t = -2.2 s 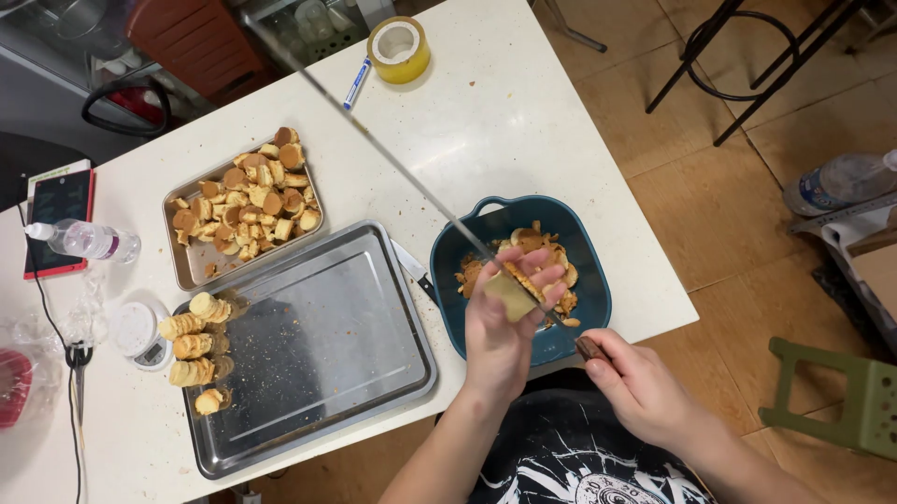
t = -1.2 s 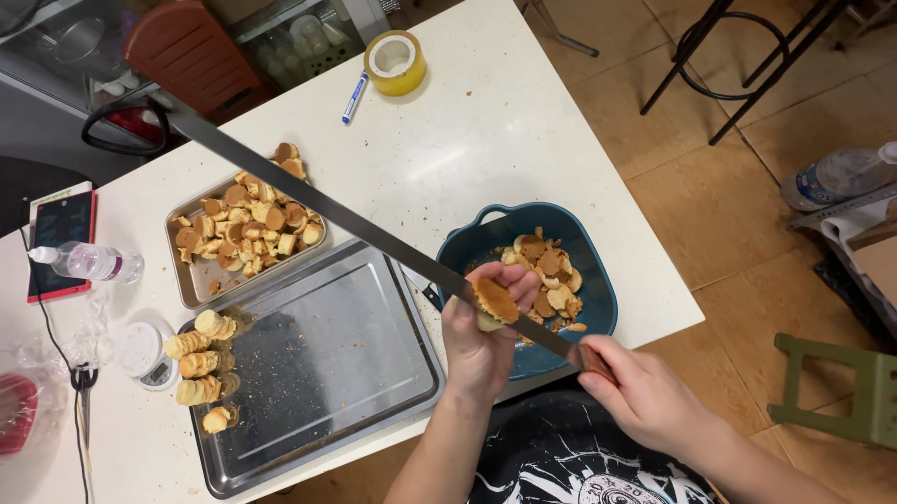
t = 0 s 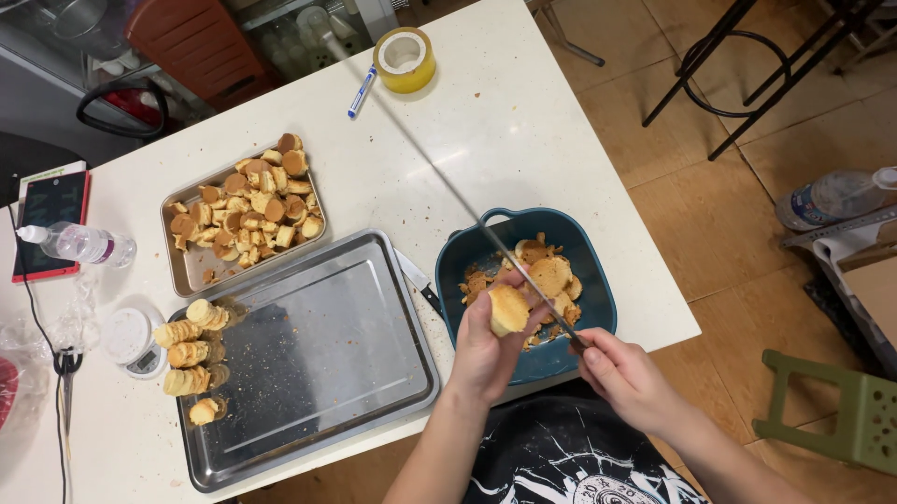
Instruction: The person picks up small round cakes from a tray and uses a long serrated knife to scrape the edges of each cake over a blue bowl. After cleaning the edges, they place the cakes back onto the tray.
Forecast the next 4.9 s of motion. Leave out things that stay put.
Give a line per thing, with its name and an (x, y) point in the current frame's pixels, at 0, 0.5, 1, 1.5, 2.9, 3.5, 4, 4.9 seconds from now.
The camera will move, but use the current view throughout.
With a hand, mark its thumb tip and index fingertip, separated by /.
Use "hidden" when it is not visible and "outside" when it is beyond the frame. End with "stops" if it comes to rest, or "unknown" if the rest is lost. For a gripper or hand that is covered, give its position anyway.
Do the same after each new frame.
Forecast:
long serrated knife with wooden handle: (469, 213) (454, 204) (420, 234) (403, 248) (296, 269) (330, 273) (259, 305) (233, 313)
small round yellow sponge cake: (507, 309) (490, 299) (477, 308) (472, 311) (396, 333) (337, 364) (275, 368) (242, 370)
thin round yellow cake slice: hidden hidden hidden hidden (410, 316) (380, 302) stops
left hand: (478, 296)/(522, 273) (451, 285)/(485, 268) (444, 289)/(474, 278) (434, 284)/(472, 287) (351, 319)/(395, 293) (331, 351)/(336, 340) (236, 354)/(275, 348) (196, 373)/(257, 353)
right hand: (586, 352)/(570, 351) (590, 362)/(562, 370) (572, 381)/(551, 370) (560, 379)/(549, 364) (456, 350)/(454, 346) (426, 354)/(429, 381) (365, 410)/(370, 413) (338, 407)/(343, 398)

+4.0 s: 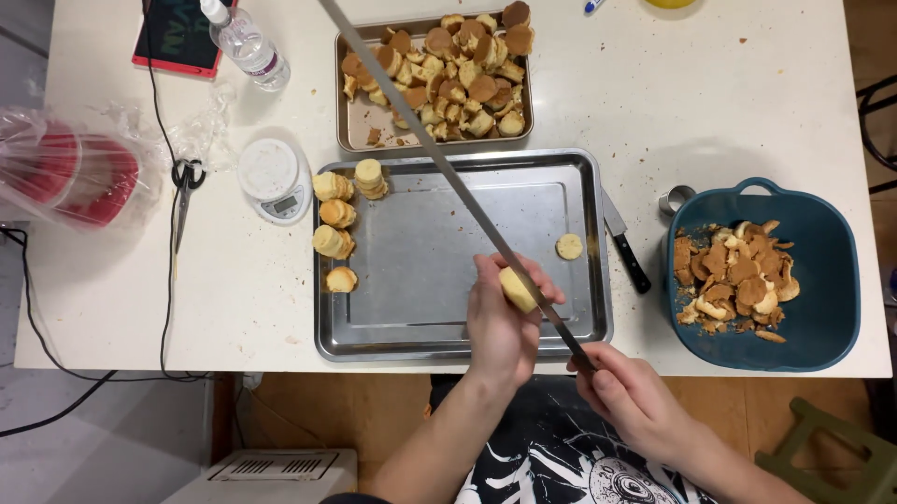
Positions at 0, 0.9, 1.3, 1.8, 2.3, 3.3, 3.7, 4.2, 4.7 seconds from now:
long serrated knife with wooden handle: (469, 203) (438, 202) (436, 200) (438, 210) (454, 199) (722, 190) (738, 201) (679, 169) (602, 157)
small round yellow sponge cake: (517, 290) (508, 290) (508, 293) (506, 296) (504, 301) (538, 250) (556, 250) (550, 258) (346, 282)
left hand: (472, 257)/(518, 267) (455, 270)/(513, 269) (461, 277)/(519, 271) (464, 271)/(513, 253) (498, 279)/(509, 242) (542, 233)/(539, 229) (567, 242)/(564, 227) (545, 265)/(546, 246) (361, 276)/(337, 263)
right hand: (594, 368)/(570, 365) (564, 354)/(547, 341) (563, 355)/(550, 342) (557, 346)/(545, 333) (559, 328)/(543, 339) (777, 362)/(727, 371) (797, 373)/(746, 383) (755, 332)/(715, 349) (690, 311)/(661, 330)

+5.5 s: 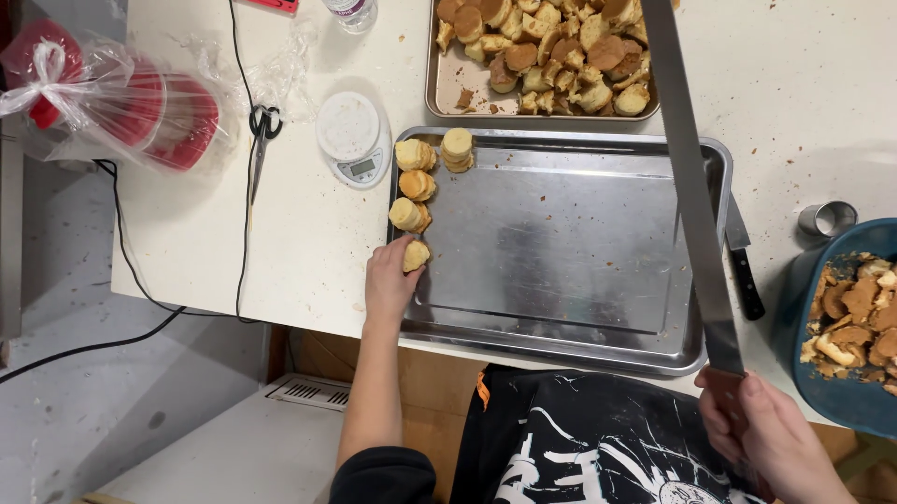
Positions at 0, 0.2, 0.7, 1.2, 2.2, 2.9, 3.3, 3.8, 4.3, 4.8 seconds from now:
long serrated knife with wooden handle: (688, 175) (683, 176) (682, 185) (713, 176) (731, 242) (881, 207) outside outside outside outside
small round yellow sponge cake: (413, 255) (414, 258) (412, 256) (412, 252) (383, 261) stops
flat round cake with browned top: hidden hidden hidden hidden (515, 66) (859, 375) outside outside outside outside
left hand: (422, 270)/(410, 237) (420, 276)/(410, 238) (418, 274)/(405, 238) (423, 266)/(401, 233) (527, 80)/(522, 57) (855, 326)/outside outside outside outside outside
right hand: (748, 376)/(705, 384) (742, 377)/(701, 385) (743, 378)/(703, 390) (756, 378)/(712, 386) (740, 381)/(702, 381) outside/(769, 473) outside outside outside outside

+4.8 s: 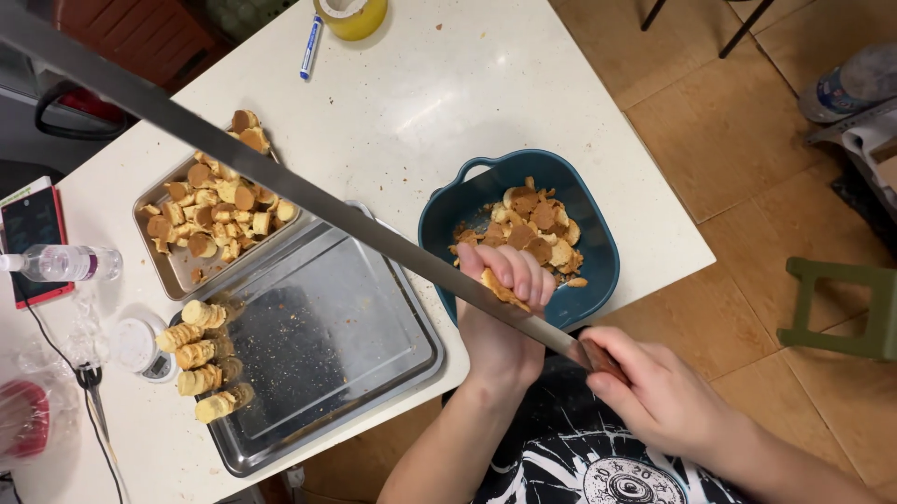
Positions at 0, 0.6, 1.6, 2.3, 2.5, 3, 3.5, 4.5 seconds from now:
long serrated knife with wooden handle: (343, 217) (315, 226) (368, 243) (415, 215) (388, 225) (395, 235) (370, 215) (362, 231)
left hand: (455, 246)/(499, 281) (436, 244)/(483, 284) (444, 254)/(479, 282) (447, 250)/(492, 242) (448, 259)/(504, 247) (463, 258)/(508, 253) (457, 260)/(500, 250) (450, 259)/(497, 251)
right hand: (595, 380)/(585, 346) (583, 376)/(578, 345) (584, 369)/(584, 330) (589, 347)/(587, 326) (585, 360)/(585, 330) (582, 358)/(588, 326) (571, 348)/(581, 316) (575, 353)/(586, 312)

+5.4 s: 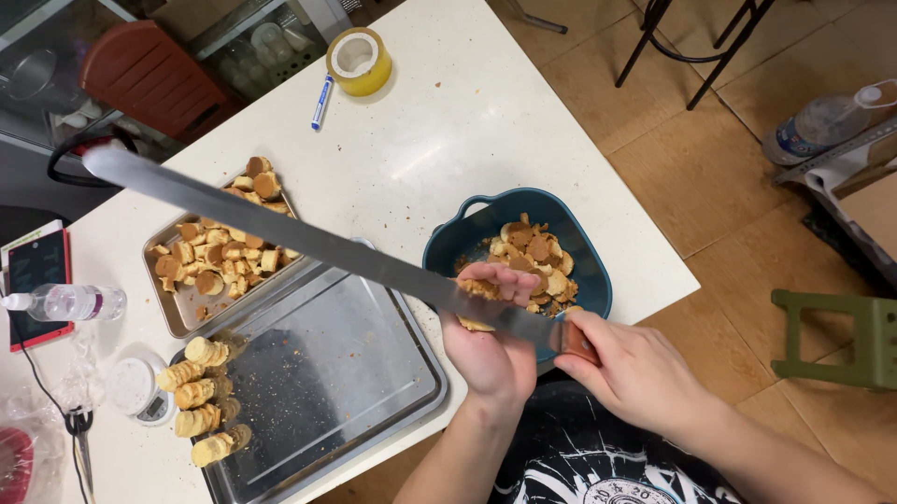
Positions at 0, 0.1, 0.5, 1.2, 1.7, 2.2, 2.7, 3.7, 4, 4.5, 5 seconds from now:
long serrated knife with wooden handle: (353, 258) (357, 253) (366, 259) (331, 234) (576, 170) (545, 186) (544, 184) (524, 179) (515, 184) (507, 176) (591, 163)
flat round cake with browned top: (478, 305) (477, 307) (482, 310) (488, 319) (521, 301) (533, 293) (547, 297) (564, 292) (561, 292) (566, 283) (541, 294)
left hand: (443, 284)/(483, 276) (443, 283)/(482, 273) (432, 288)/(488, 269) (460, 306)/(492, 264) (493, 285)/(517, 258) (529, 291)/(522, 265) (542, 299)/(541, 267) (555, 308)/(565, 277) (547, 314)/(553, 270) (526, 298)/(563, 267) (530, 299)/(535, 261)
right hand: (565, 370)/(572, 323) (568, 369)/(573, 321) (571, 370)/(577, 335) (553, 349)/(564, 315) (632, 330)/(604, 357) (606, 359)/(590, 384) (604, 352)/(587, 375) (594, 356)/(579, 380) (597, 364)/(584, 385) (585, 360)/(573, 378) (600, 337)/(583, 354)

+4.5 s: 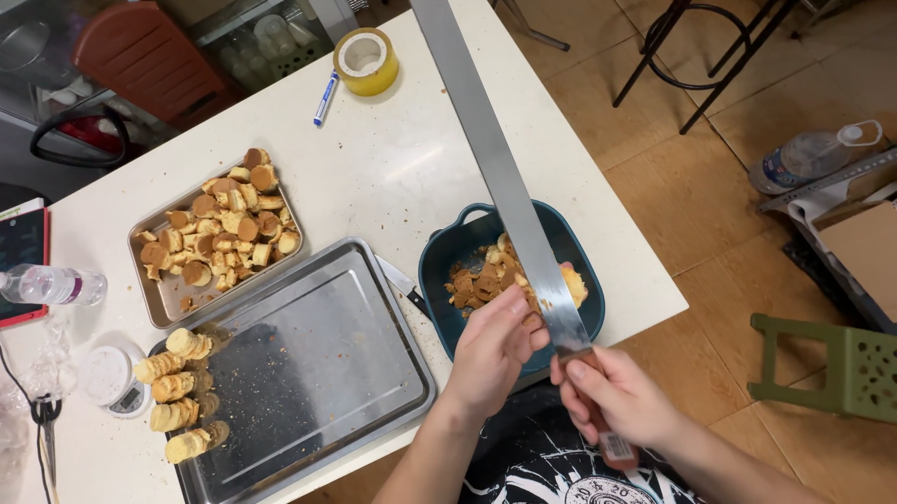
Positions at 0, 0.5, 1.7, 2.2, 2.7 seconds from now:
long serrated knife with wooden handle: (505, 182) (588, 173) (649, 161) (579, 152) (513, 195)
flat round cake with browned top: (561, 288) (534, 299) (562, 308) (542, 311) (512, 303)
left hand: (521, 302)/(557, 273) (524, 303)/(530, 266) (535, 310)/(532, 303) (531, 315)/(536, 298) (504, 304)/(506, 275)
right hand: (573, 366)/(560, 384) (589, 344)/(572, 360) (566, 310)/(578, 289) (561, 316)/(569, 295) (598, 358)/(578, 377)

